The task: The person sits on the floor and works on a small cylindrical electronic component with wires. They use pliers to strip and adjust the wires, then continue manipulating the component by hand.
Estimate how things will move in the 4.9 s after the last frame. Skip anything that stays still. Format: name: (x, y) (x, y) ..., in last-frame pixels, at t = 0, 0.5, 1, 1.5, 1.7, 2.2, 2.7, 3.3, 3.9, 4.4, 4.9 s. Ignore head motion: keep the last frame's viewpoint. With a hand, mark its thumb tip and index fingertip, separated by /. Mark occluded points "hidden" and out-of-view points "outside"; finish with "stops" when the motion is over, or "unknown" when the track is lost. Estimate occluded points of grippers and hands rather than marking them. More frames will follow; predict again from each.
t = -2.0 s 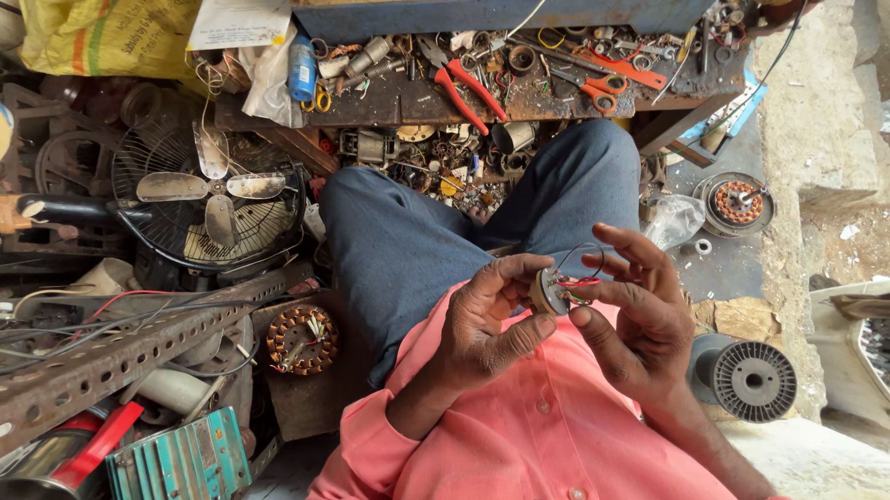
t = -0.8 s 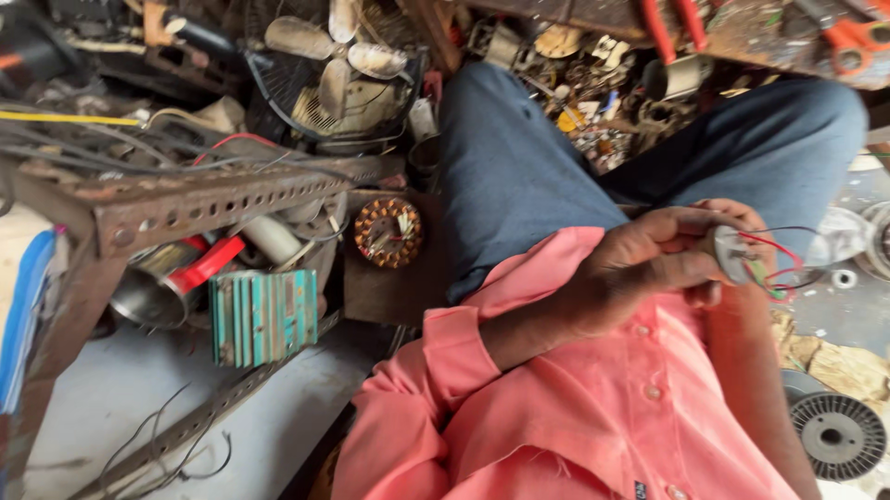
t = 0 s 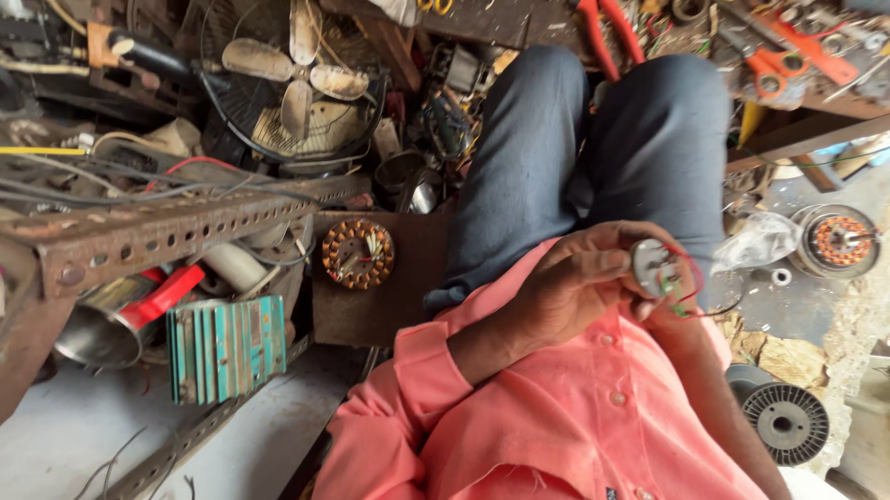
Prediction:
small round electronic component with colored wires: (652, 268) (624, 253) (629, 257) (589, 278) (550, 254) (569, 249) (651, 250) (651, 267) (699, 292) (715, 301) (703, 242)
left hand: (620, 257)/(663, 255) (593, 253)/(639, 239) (599, 250)/(652, 242) (575, 264)/(617, 236) (548, 251)/(593, 224) (549, 244)/(593, 210) (619, 256)/(670, 210) (641, 305)/(644, 230) (679, 330)/(688, 255) (705, 332)/(730, 270) (678, 265)/(692, 204)
right hand: (625, 269)/(629, 253) (609, 266)/(612, 243) (648, 246)/(632, 234) (669, 247)/(651, 235) (696, 252)/(669, 234) (582, 152)/(608, 156) (545, 210)/(540, 191) (696, 305)/(701, 293) (720, 318)/(753, 309) (725, 318)/(743, 295) (725, 261)/(747, 252)

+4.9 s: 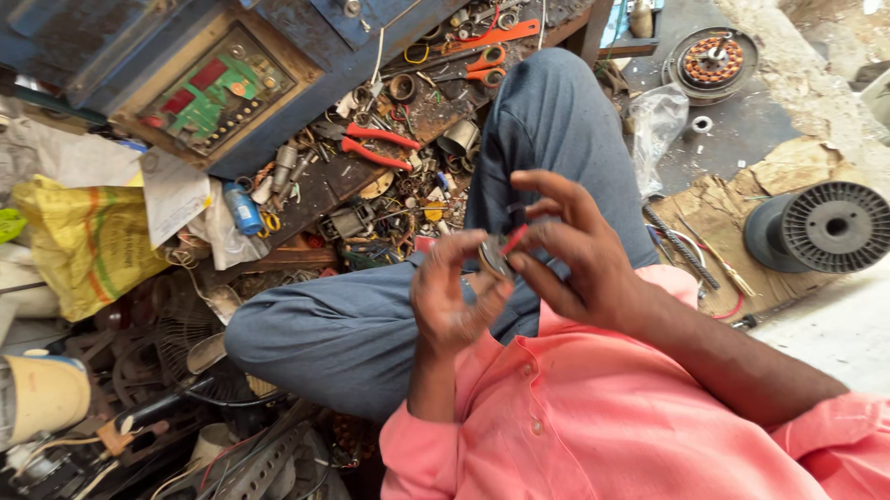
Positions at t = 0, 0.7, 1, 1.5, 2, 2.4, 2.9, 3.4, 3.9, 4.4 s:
small round electronic component with colored wires: (496, 258) (472, 253) (472, 255) (487, 257) (491, 257) (488, 260) (485, 258) (445, 227) (510, 232) (517, 222)
left hand: (505, 281)/(474, 236) (451, 270)/(470, 226) (456, 277)/(465, 228) (476, 279)/(475, 232) (480, 277)/(482, 234) (481, 277)/(484, 236) (471, 278)/(479, 236) (432, 245)/(443, 210) (488, 243)/(506, 216) (506, 241)/(505, 220)
right hand: (515, 261)/(518, 246) (519, 266)/(495, 232) (511, 272)/(497, 246) (520, 259)/(510, 237) (512, 257)/(510, 244) (506, 259)/(499, 247) (505, 260)/(498, 243) (526, 226)/(512, 207) (513, 261)/(502, 214) (522, 245)/(507, 209)

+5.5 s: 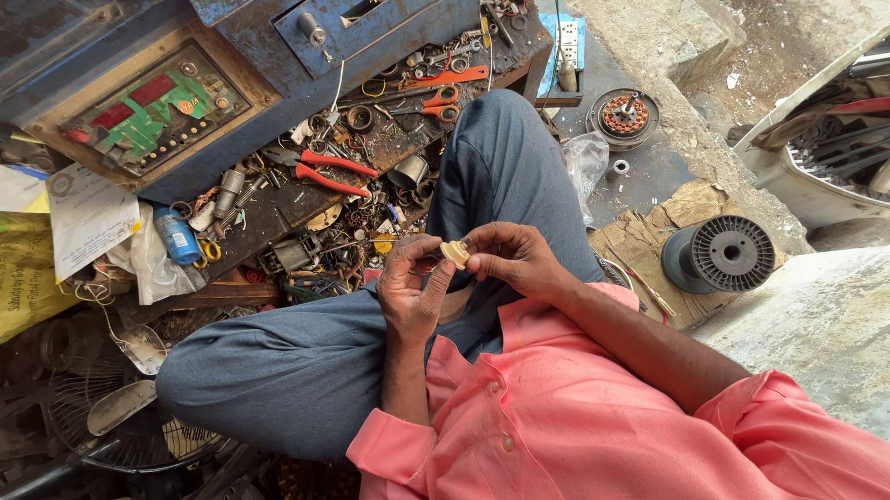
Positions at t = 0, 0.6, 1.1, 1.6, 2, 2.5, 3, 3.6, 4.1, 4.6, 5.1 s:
small round electronic component with colored wires: (455, 253) (458, 259) (470, 257) (478, 239) stops
left hand: (451, 263)/(435, 242) (456, 263)/(451, 253) (454, 261)/(445, 243) (432, 254)/(421, 227) (458, 260)/(450, 243) (451, 254)/(451, 249) (452, 253)/(451, 250) (455, 252)/(454, 250) stops
right hand: (473, 262)/(462, 245) (481, 265)/(467, 234) (478, 268)/(463, 240) (494, 235)/(470, 224) (498, 234)/(470, 225) (495, 236)/(466, 227) (488, 242)/(465, 234) (492, 236)/(469, 233) (491, 238)/(469, 232) stops

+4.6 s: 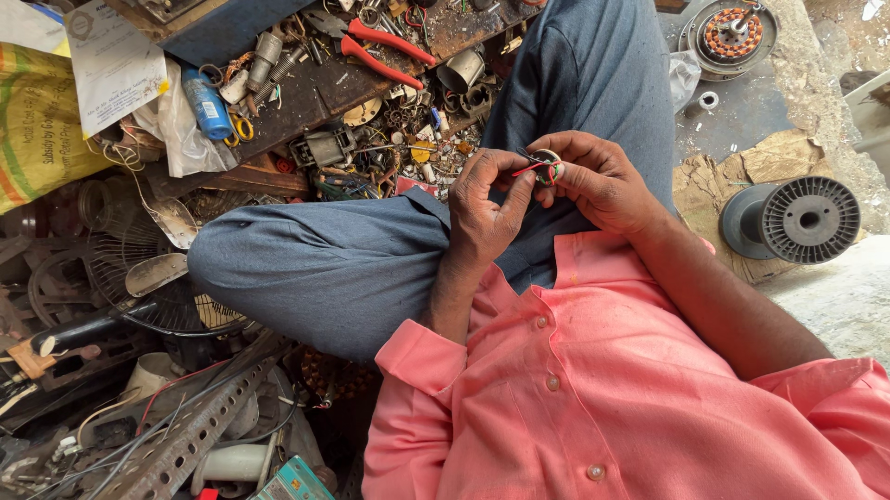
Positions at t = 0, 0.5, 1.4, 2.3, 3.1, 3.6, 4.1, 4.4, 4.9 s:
small round electronic component with colored wires: (545, 167) (546, 164) (546, 165) (532, 171) (538, 173) (549, 162) (556, 150) (549, 156) (526, 164)
left hand: (530, 171)/(524, 165) (528, 168)/(520, 167) (530, 172)/(526, 164) (516, 161)/(513, 166) (560, 210)/(509, 128) (529, 178)/(521, 152) (527, 178)/(524, 150) (543, 192)/(523, 140) (540, 188)/(506, 129)
right hand: (559, 167)/(536, 148) (559, 164)/(537, 146) (558, 165)/(537, 145) (542, 192)/(530, 151) (544, 185)/(535, 150) (563, 168)/(547, 144) (578, 150)/(552, 129) (566, 156)/(553, 134) (561, 159)/(547, 154)

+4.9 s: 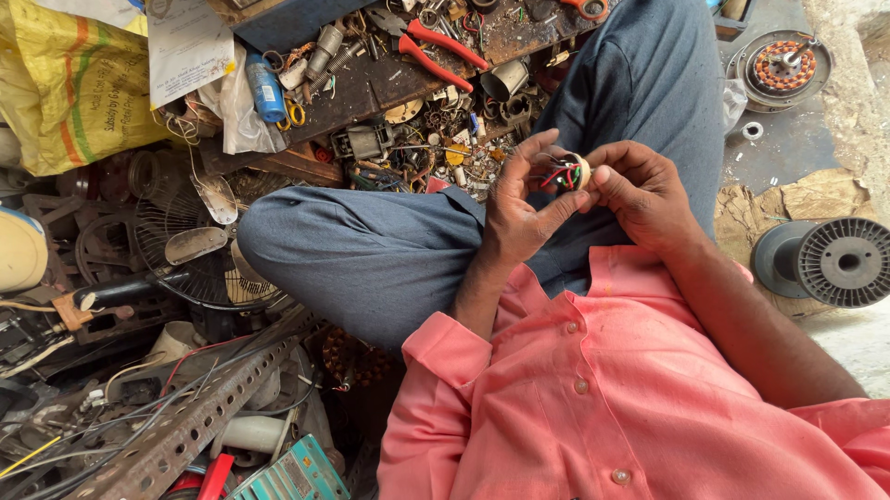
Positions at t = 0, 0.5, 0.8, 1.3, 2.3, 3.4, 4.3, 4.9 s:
small round electronic component with colored wires: (570, 172) (572, 175) (570, 177) (569, 185) (569, 184) (559, 175) (545, 171) (543, 168)
left hand: (583, 196)/(555, 136) (586, 199)/(566, 147) (587, 202)/(577, 169) (585, 211)/(579, 172) (580, 206)/(577, 181) (569, 193)/(570, 163) (556, 185)/(559, 177) (563, 184)/(557, 154)
right hand: (605, 170)/(592, 164) (602, 173)/(582, 180) (602, 175)/(585, 189) (595, 175)/(584, 197) (579, 214)/(577, 208) (588, 182)/(580, 201) (579, 168)/(567, 182) (568, 171)/(560, 183)

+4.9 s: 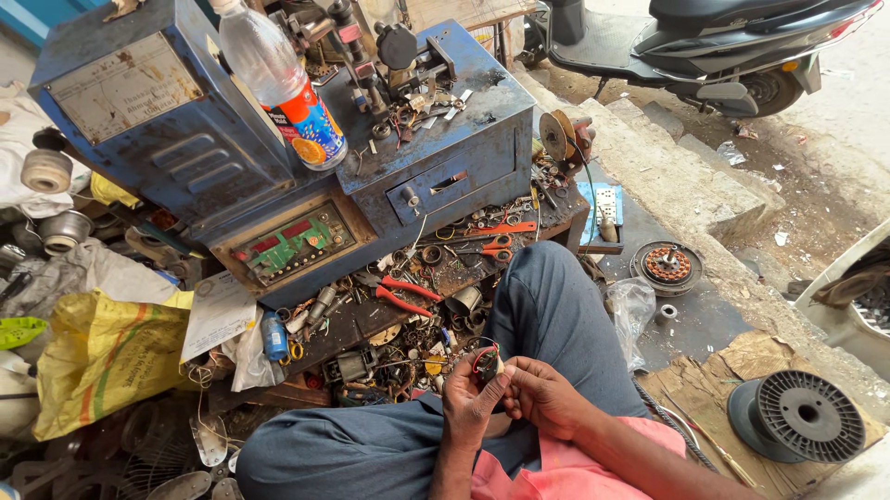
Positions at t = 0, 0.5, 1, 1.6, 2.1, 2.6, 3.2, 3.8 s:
small round electronic component with colored wires: (488, 365) (486, 366) (485, 365) (476, 363) (493, 377) (492, 369) (510, 388) (537, 393)
left hand: (505, 375)/(497, 353) (500, 376)/(494, 357) (503, 373)/(496, 358) (487, 375)/(480, 353) (492, 391)/(501, 367) (500, 384)/(496, 358) (481, 419)/(525, 372) (558, 425)/(537, 368)
right hand: (506, 364)/(503, 375) (508, 365)/(505, 376) (504, 365)/(503, 375) (509, 367)/(507, 376) (505, 393)/(499, 412) (504, 391)/(506, 386) (529, 368)/(519, 368) (536, 364)/(524, 365)

